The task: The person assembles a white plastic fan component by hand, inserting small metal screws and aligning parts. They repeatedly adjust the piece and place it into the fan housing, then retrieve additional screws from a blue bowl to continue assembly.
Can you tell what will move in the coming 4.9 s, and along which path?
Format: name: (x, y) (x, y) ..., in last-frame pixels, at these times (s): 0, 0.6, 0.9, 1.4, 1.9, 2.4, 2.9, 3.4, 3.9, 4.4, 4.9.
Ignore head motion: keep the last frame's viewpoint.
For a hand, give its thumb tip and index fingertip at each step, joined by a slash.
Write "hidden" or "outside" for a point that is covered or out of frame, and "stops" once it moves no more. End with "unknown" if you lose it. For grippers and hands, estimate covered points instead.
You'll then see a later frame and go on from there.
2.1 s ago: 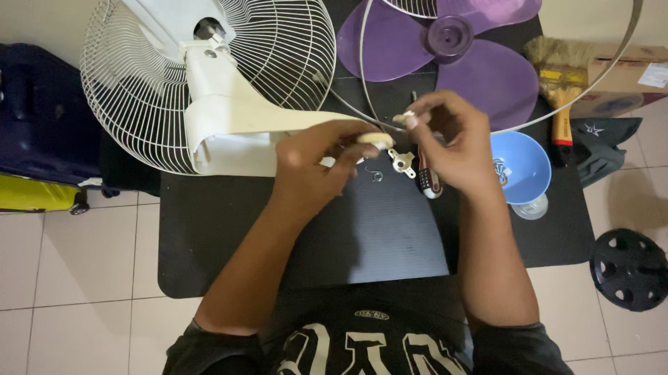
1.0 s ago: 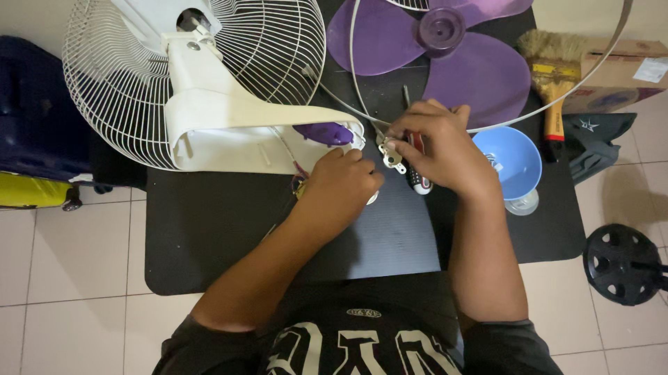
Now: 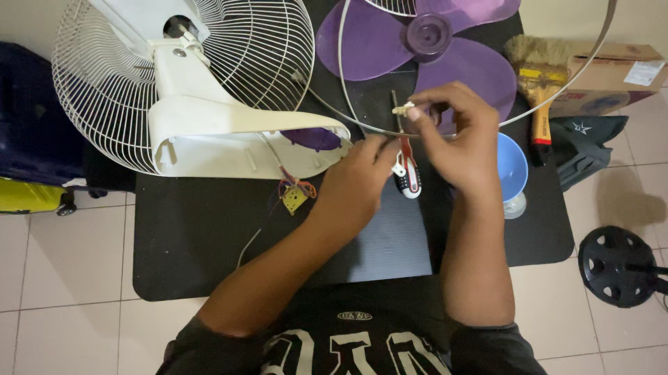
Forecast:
white plastic toothed shaft: (404, 109) (396, 140) (388, 142) (386, 142) (409, 136) (407, 131) (398, 147) (389, 150) (371, 148) (369, 138) (426, 135)
white plastic bracket with screw tabs: (399, 165) (368, 139) (371, 143) (367, 142) (359, 144) (362, 145) (358, 150) (362, 150) (355, 141) (364, 130) (379, 164)
left hand: (380, 174)/(396, 143) (371, 154)/(374, 110) (371, 155)/(375, 117) (366, 155)/(370, 111) (367, 155)/(362, 117) (373, 156)/(370, 118) (373, 165)/(364, 123) (374, 168)/(367, 124) (365, 157)/(354, 120) (360, 146)/(353, 114) (379, 178)/(380, 159)
right hand: (415, 113)/(416, 101) (402, 142)/(407, 129) (389, 148)/(397, 131) (385, 150)/(395, 134) (419, 137)/(427, 128) (419, 137)/(417, 124) (388, 156)/(406, 131) (387, 156)/(397, 142) (379, 156)/(383, 143) (376, 145)/(381, 133) (435, 138)/(443, 127)

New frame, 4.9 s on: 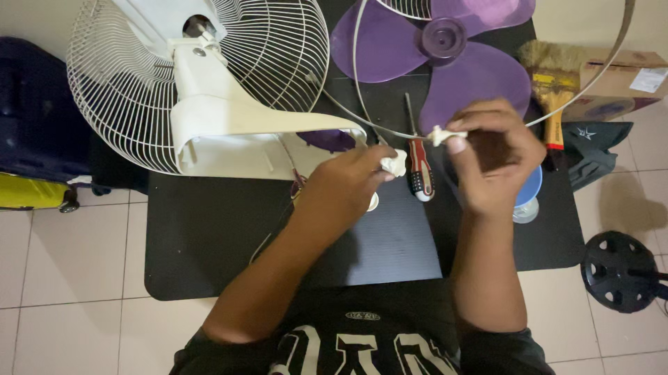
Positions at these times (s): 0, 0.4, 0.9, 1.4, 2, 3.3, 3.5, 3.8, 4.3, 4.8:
white plastic toothed shaft: (444, 135) (465, 128) (466, 137) (462, 130) (386, 134) (441, 118) (452, 103) (428, 75) (420, 113) (401, 127)
white plastic bracket with screw tabs: (394, 164) (391, 186) stops
small metal coil spring: hidden hidden hidden hidden (380, 148) (404, 117) (391, 126) (385, 122) (391, 131) (387, 132)
left hand: (392, 177)/(393, 158) (376, 182)/(389, 172) (359, 185)/(370, 170) (362, 178)/(369, 167) (385, 157)/(377, 138) (402, 130)/(398, 102) (397, 131)/(400, 111) (387, 128)/(395, 103) (392, 138)/(393, 116) (379, 138)/(383, 120)
right hand: (452, 139)/(461, 128) (477, 130)/(475, 126) (480, 139)/(473, 135) (477, 132)/(468, 129) (396, 140)/(406, 131) (460, 117)/(445, 115) (474, 102)/(458, 103) (449, 77)/(439, 75) (438, 109)/(428, 103) (418, 124)/(408, 119)

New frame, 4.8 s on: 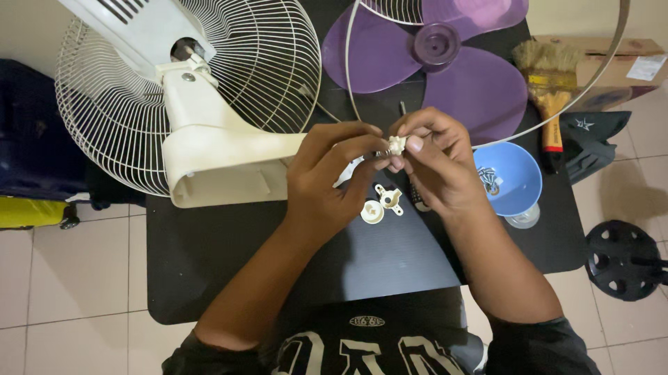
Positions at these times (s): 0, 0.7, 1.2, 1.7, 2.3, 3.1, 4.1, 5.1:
white plastic toothed shaft: (397, 145) (436, 118) (558, 70) (550, 79) (581, 83) (585, 117) (474, 157) (469, 160)
small metal coil spring: (382, 153) (396, 160) hidden hidden (386, 172) (386, 172) hidden hidden
left hand: (374, 158)/(378, 143) (393, 170)/(393, 149) (423, 187)/(431, 176) (410, 194)/(428, 164) (494, 190)/(495, 189) (533, 160)/(536, 138) (482, 171)/(482, 148) (476, 167)/(481, 144)
right hand: (414, 142)/(404, 136) (453, 123)/(449, 111) (571, 73)/(586, 66) (561, 80)/(568, 82) (594, 85)/(605, 81) (608, 121)/(592, 111) (487, 158)/(479, 147) (478, 159)/(477, 150)

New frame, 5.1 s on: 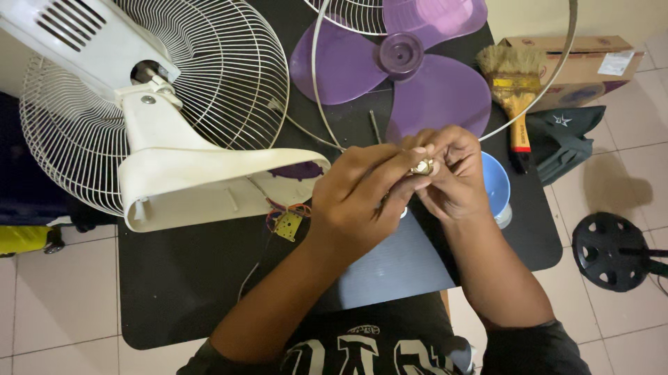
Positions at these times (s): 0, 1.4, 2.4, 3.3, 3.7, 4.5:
white plastic toothed shaft: (422, 167) (411, 149) (376, 138) (365, 159) (363, 157) (381, 173)
small metal coil spring: hidden hidden hidden (390, 152) (396, 158) (381, 172)
small metal washer: (421, 170) (407, 151) hidden hidden hidden hidden
left hand: (423, 175)/(419, 152) (399, 162)/(403, 137) (357, 152)/(360, 120) (354, 168)/(354, 140) (351, 165)/(351, 139) (365, 182)/(366, 156)
right hand: (429, 166)/(429, 157) (417, 157)/(424, 147) (364, 187)/(355, 179) (394, 158)/(402, 149) (394, 165)/(396, 158) (391, 179)/(384, 173)

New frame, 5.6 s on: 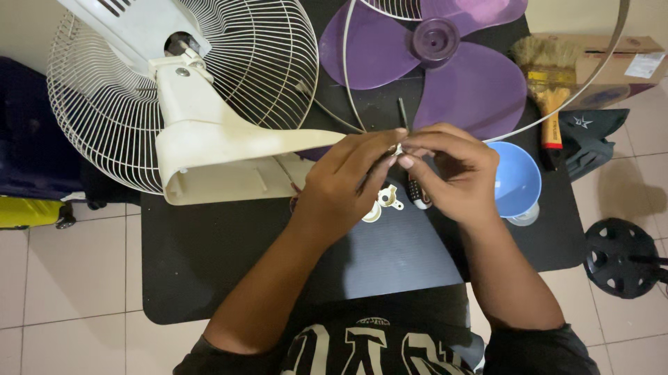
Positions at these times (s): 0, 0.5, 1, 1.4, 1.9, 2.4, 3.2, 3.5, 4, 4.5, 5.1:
white plastic toothed shaft: (398, 150) (397, 151) (392, 146) (386, 149) (335, 174) (331, 176) (342, 176) (354, 170) (359, 175) (370, 189) (374, 181)
white plastic bracket with screw tabs: (388, 197) (388, 197) (388, 197) (388, 197) (388, 197) (388, 197) (388, 197) (388, 197) (388, 197) (381, 181) (381, 162)
small metal coil spring: hidden hidden (390, 143) (384, 146) (335, 171) (331, 174) (342, 174) (354, 167) (358, 172) hidden hidden
left hand: (392, 160)/(399, 129) (390, 162)/(403, 129) (384, 161)/(381, 131) (372, 160)/(372, 137) (328, 179)/(326, 164) (322, 182)/(320, 177) (335, 185)/(340, 165) (350, 181)/(352, 155) (356, 180)/(355, 158) (363, 196)/(370, 170) (369, 189)/(368, 166)
right hand: (404, 161)/(406, 141) (403, 154)/(403, 141) (402, 156)/(400, 140) (396, 158)/(391, 143) (346, 178)/(343, 164) (342, 175)/(337, 164) (355, 177)/(352, 165) (363, 172)/(363, 161) (388, 182)/(386, 166) (388, 183)/(386, 170) (397, 158)/(398, 147)

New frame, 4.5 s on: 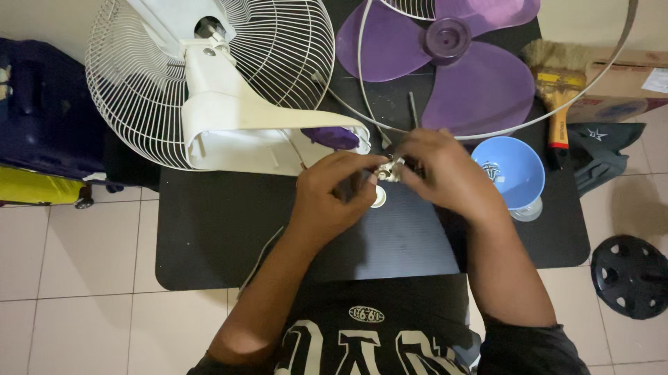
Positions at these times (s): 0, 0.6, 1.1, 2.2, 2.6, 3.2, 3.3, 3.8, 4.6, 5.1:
white plastic toothed shaft: (382, 173) (387, 165) (389, 155) (388, 156) (384, 157) (391, 159) (393, 161) (395, 161) (388, 153) (391, 156)
white plastic bracket with screw tabs: (392, 169) (394, 147) (391, 141) (388, 145) (386, 147) (388, 153) (390, 153) (396, 150) (384, 145) (390, 147)
left hand: (375, 180)/(383, 155) (381, 172)/(382, 151) (381, 165)/(381, 146) (379, 169)/(376, 150) (375, 168)/(373, 149) (384, 169)/(369, 138) (389, 171)/(378, 138) (401, 174)/(387, 135) (387, 159)/(380, 135) (396, 168)/(386, 137)
right hand: (400, 172)/(398, 161) (410, 147)/(411, 135) (410, 147)/(410, 135) (402, 158)/(409, 136) (399, 157)/(402, 137) (407, 154)/(411, 145) (408, 154)/(412, 147) (412, 151)/(422, 146) (403, 156)/(406, 141) (412, 152)/(418, 143)

